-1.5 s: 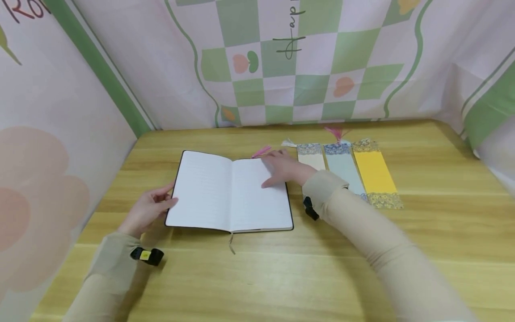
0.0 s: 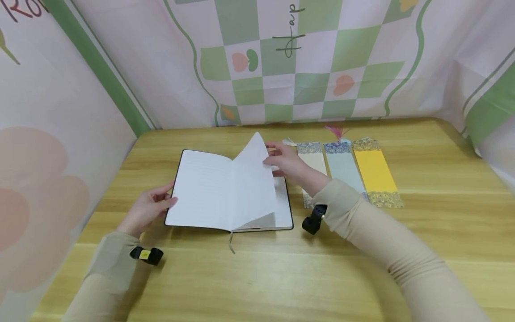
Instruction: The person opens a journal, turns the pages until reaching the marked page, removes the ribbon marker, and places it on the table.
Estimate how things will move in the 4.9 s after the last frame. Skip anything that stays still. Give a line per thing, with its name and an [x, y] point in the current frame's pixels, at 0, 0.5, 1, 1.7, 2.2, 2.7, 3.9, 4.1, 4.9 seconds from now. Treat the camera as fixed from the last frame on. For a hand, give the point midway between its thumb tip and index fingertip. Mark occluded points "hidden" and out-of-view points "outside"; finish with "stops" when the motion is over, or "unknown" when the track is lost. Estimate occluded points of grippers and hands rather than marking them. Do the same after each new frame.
right hand: [273, 153] [246, 164] [225, 198] [225, 201] [253, 180] [266, 168] [274, 164] [273, 161] [231, 181]

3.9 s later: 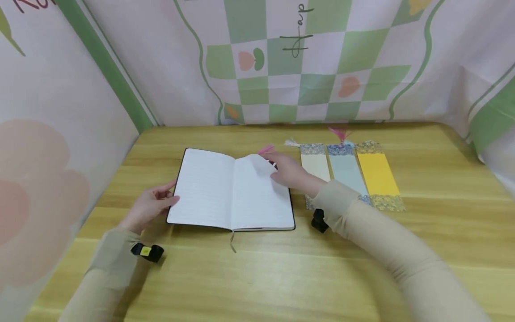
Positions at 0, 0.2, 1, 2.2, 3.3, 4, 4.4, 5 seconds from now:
right hand: [278, 164] [276, 162] [235, 180] [242, 192] [274, 168] [274, 172] [283, 167] [271, 153]

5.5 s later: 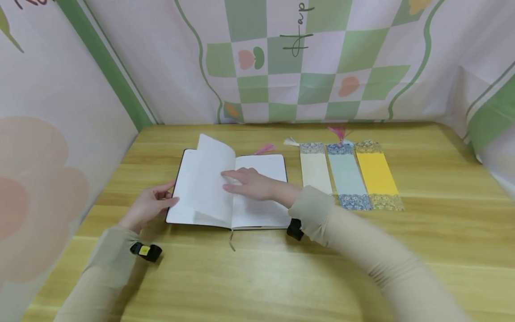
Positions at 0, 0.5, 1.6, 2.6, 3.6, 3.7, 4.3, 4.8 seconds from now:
right hand: [234, 179] [225, 199] [261, 178] [277, 165] [241, 164] [235, 171] [226, 196] [225, 197]

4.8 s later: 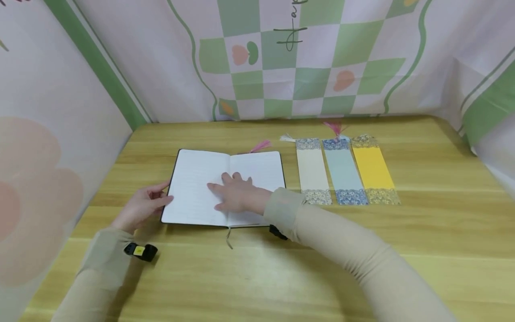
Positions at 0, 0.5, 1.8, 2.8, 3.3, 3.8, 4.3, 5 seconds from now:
right hand: [221, 195] [257, 174] [275, 164] [255, 148] [226, 185] unknown

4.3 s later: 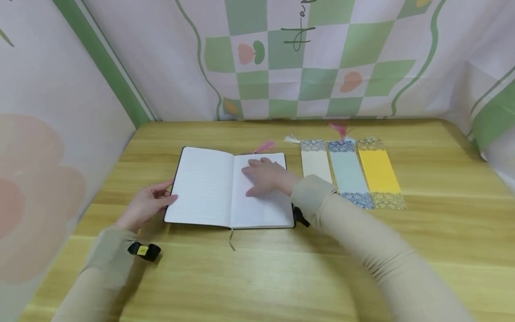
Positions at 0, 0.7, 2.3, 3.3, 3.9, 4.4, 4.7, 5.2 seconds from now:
right hand: [254, 181] [269, 165] [260, 148] [218, 198] [238, 174] [263, 164] stops

